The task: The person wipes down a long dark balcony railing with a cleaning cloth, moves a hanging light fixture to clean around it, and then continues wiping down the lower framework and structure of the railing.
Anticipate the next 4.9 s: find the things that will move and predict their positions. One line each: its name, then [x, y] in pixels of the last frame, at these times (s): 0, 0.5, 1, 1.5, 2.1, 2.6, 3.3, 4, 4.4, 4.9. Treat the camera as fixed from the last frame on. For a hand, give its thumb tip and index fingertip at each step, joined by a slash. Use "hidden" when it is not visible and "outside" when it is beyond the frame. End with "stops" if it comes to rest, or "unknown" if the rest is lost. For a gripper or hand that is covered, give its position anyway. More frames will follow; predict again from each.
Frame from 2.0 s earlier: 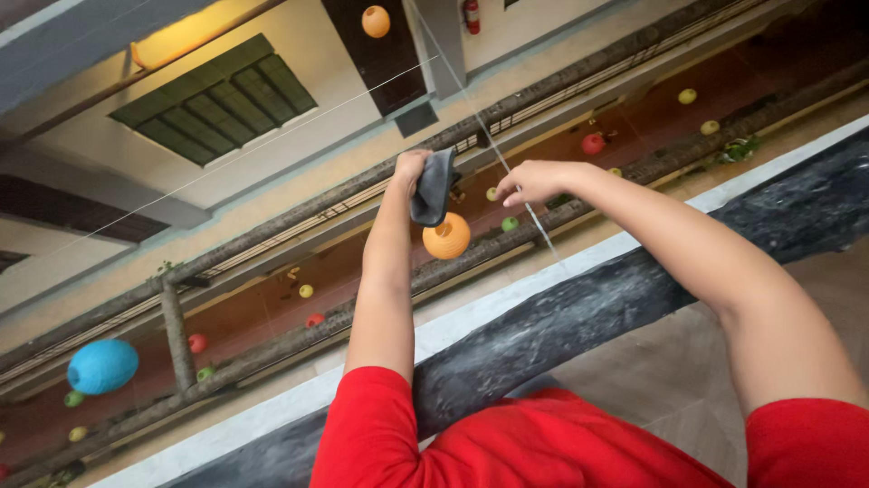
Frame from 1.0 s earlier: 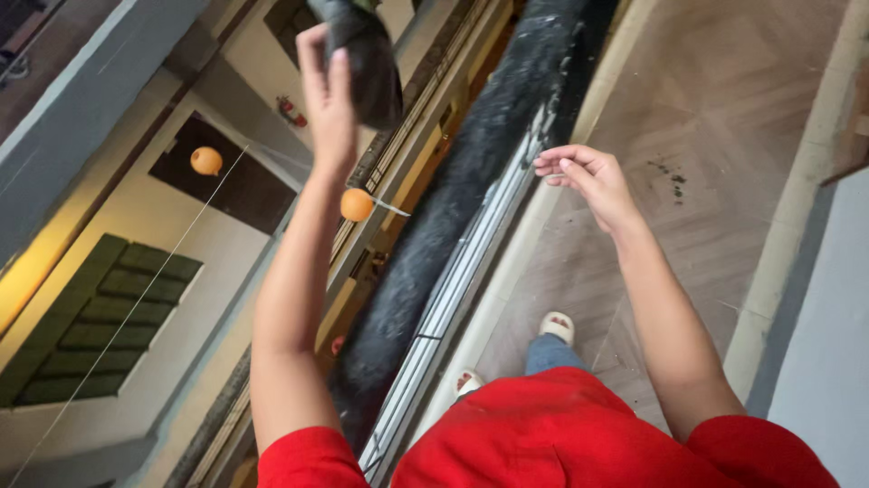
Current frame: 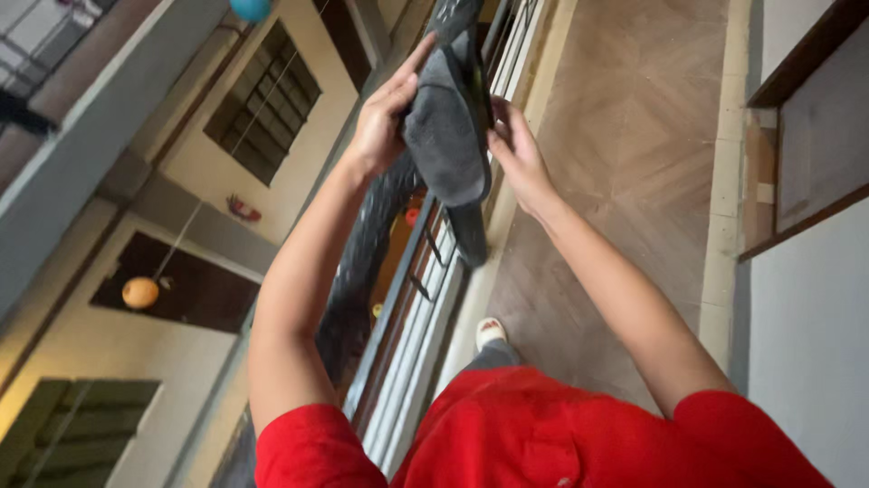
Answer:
yellow and grey cleaning cloth: [448, 119] [509, 8] outside outside [446, 28] [443, 22] outside [455, 15] outside outside
left hand: [410, 75]/[430, 40] [486, 9]/outside outside [471, 25]/outside [452, 56]/[416, 29] [457, 8]/[447, 30] [472, 12]/outside [477, 46]/outside outside outside
right hand: [490, 140]/[494, 108] outside outside outside [502, 5]/[496, 4] [499, 2]/[492, 2] [506, 3]/[498, 2] outside outside outside

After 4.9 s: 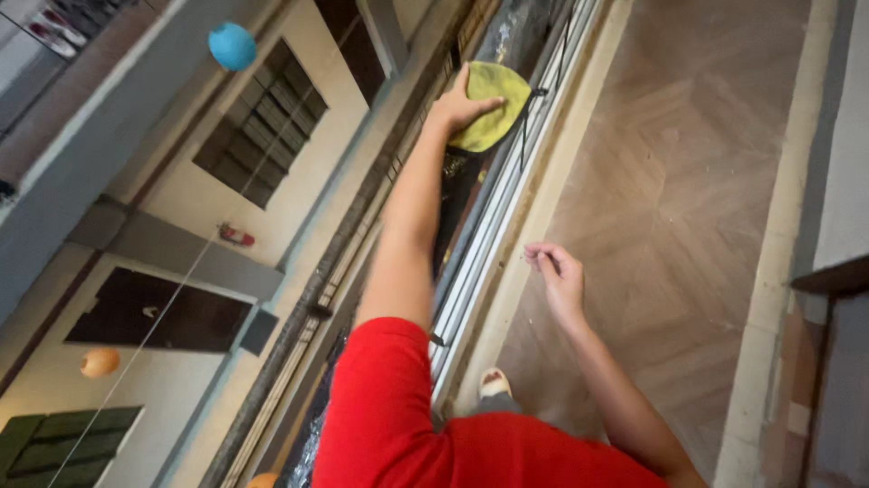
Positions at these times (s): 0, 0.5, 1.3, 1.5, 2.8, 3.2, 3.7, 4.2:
yellow and grey cleaning cloth: [487, 106] [385, 305] [476, 84] [485, 100] outside outside [469, 97] outside
left hand: [502, 103]/[462, 55] [395, 322]/[364, 260] [512, 64]/[475, 21] [509, 110]/[487, 46] outside outside [481, 85]/[470, 113] outside
right hand: [539, 251]/[529, 247] [507, 201]/[497, 200] [585, 221]/[574, 218] [581, 220]/[569, 217] [601, 84]/[591, 84] [596, 48]/[586, 48] [568, 8]/[557, 7] [636, 28]/[626, 26]

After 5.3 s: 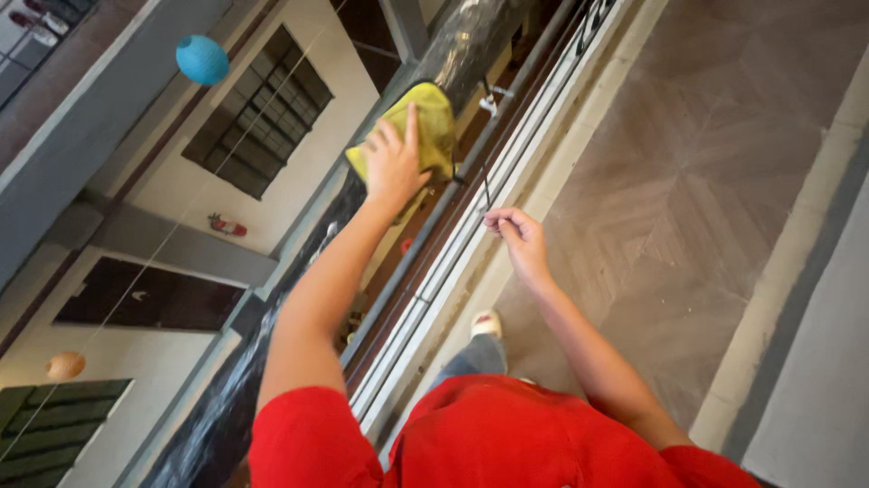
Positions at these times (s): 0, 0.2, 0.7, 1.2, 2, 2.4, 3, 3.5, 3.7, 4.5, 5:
yellow and grey cleaning cloth: [411, 136] [457, 70] outside [461, 57] [501, 8] outside outside outside outside outside outside
left hand: [430, 178]/[409, 103] [474, 94]/[450, 16] outside [465, 91]/[432, 31] [521, 0]/outside outside outside outside outside outside outside
right hand: [502, 220]/[490, 217] [521, 186]/[511, 182] [557, 92]/[546, 88] [529, 61]/[518, 60] [564, 22]/[554, 21] outside outside outside outside outside outside

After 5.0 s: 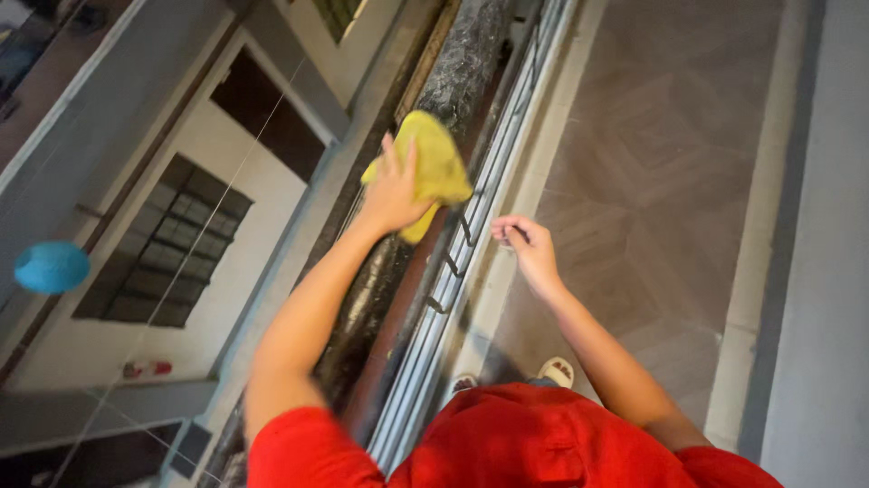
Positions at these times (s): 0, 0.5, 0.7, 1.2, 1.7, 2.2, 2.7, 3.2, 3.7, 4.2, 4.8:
yellow and grey cleaning cloth: [424, 171] [405, 224] [440, 132] outside [477, 56] [439, 96] outside [499, 21] [491, 46] outside outside
left hand: [436, 201]/[411, 137] [437, 223]/[396, 165] [474, 134]/[431, 78] outside [484, 45]/[464, 21] [446, 62]/[442, 82] outside [510, 48]/outside [489, 47]/[489, 7] outside outside
right hand: [507, 228]/[496, 227] [521, 193]/[509, 192] [528, 161]/[517, 160] [586, 60]/[577, 59] [562, 33]/[553, 34] [566, 27]/[556, 25] [649, 36]/[639, 33] [622, 49]/[612, 47] [611, 43]/[602, 40] outside outside

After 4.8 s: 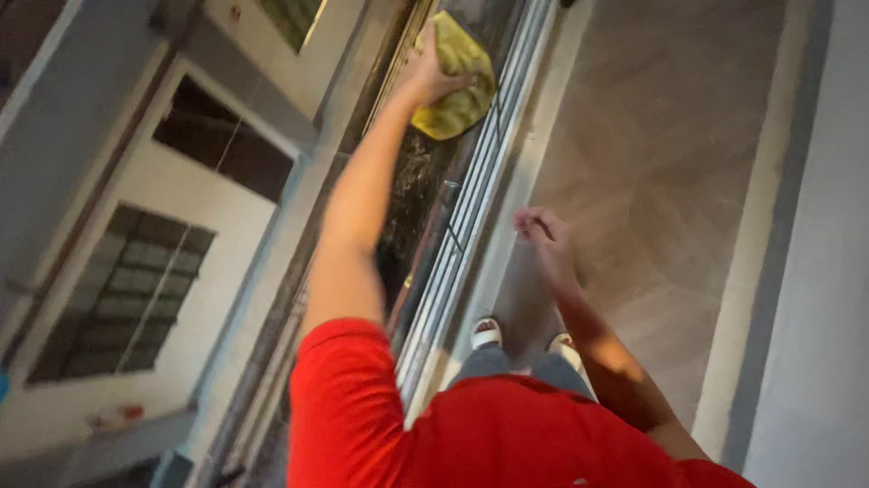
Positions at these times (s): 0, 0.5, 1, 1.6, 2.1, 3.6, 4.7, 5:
yellow and grey cleaning cloth: [452, 79] [340, 297] [394, 153] outside [485, 29] outside outside outside
left hand: [475, 88]/[425, 31] [338, 292]/[321, 289] [389, 132]/[387, 134] outside [508, 64]/outside outside outside outside
right hand: [532, 224]/[521, 221] [500, 203]/[487, 204] [514, 130]/[501, 133] [597, 85]/[586, 79] [615, 21]/[602, 24] outside outside outside

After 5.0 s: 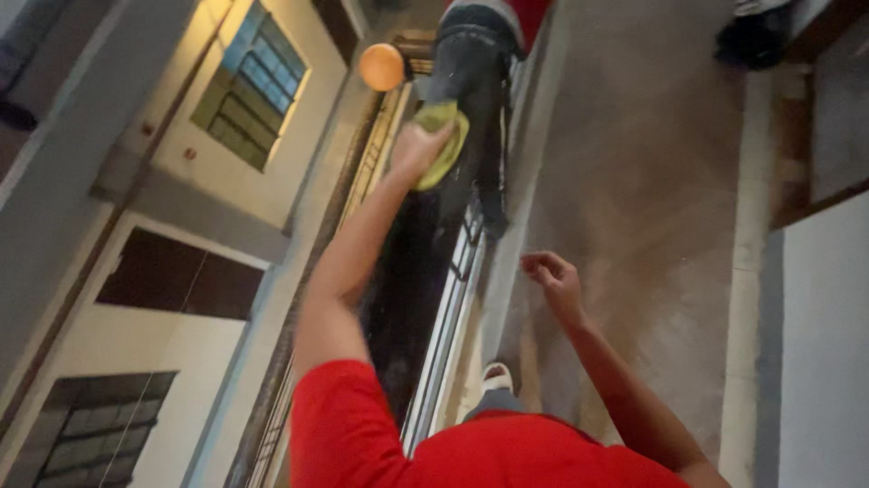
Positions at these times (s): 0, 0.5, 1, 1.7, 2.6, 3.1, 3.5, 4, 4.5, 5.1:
yellow and grey cleaning cloth: [439, 142] [444, 72] [450, 135] [409, 117] outside outside outside outside outside outside
left hand: [457, 125]/[429, 134] [466, 53]/[437, 28] [475, 166]/[488, 125] [425, 96]/[405, 110] outside outside outside outside outside outside
right hand: [537, 264]/[525, 259] [565, 247]/[552, 240] [611, 227]/[595, 226] [598, 109]/[588, 111] outside outside outside outside outside outside

